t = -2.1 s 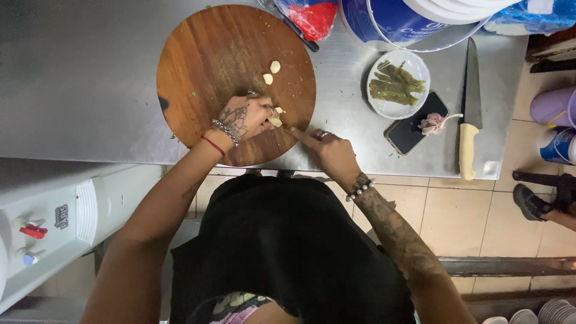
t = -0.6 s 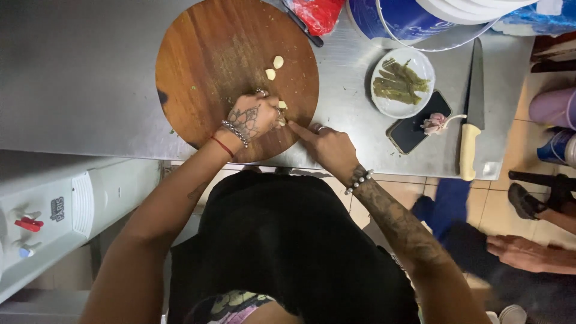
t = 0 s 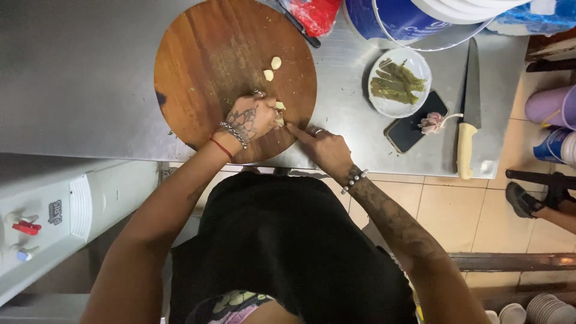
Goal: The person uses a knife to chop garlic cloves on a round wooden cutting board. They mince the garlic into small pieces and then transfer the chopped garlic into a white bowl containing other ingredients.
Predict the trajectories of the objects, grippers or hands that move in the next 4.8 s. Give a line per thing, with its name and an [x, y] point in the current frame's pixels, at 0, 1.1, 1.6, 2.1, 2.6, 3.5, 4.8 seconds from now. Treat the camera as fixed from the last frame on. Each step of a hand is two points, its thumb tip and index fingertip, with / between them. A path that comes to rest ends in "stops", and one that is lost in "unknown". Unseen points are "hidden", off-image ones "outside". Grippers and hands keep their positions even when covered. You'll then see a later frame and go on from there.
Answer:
right hand: [307, 142]/[290, 127] [306, 139]/[289, 125] [309, 137]/[292, 124] [304, 137]/[289, 122] [312, 137]/[292, 125] [305, 139]/[289, 123] [293, 150]/[289, 127]

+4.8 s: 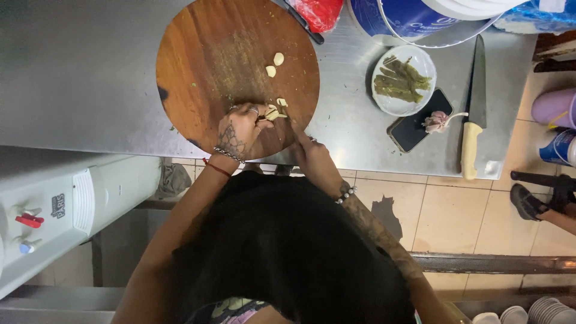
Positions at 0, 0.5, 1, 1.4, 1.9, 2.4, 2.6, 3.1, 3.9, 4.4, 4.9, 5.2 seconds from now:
small knife with dark handle: [293, 131] [294, 131] [290, 133] [291, 131] [300, 130] [303, 120] [304, 115] [308, 125] [292, 133] [294, 132] [293, 132] [289, 129]
left hand: [271, 123]/[264, 115] [274, 107]/[271, 107] [264, 111]/[266, 105] [274, 124]/[268, 113] [275, 124]/[267, 112] [275, 120]/[266, 120] [275, 120]/[267, 121] [276, 118]/[269, 118] [274, 115]/[268, 123] [274, 113]/[267, 122] [273, 114]/[266, 122] [269, 115]/[265, 122]
right hand: [294, 147]/[290, 124] [296, 146]/[293, 121] [290, 144]/[284, 120] [295, 143]/[284, 120] [299, 142]/[303, 135] [304, 122]/[303, 125] [300, 116]/[300, 121] [306, 135]/[301, 115] [297, 147]/[289, 124] [298, 147]/[291, 124] [297, 148]/[288, 124] [292, 142]/[284, 118]

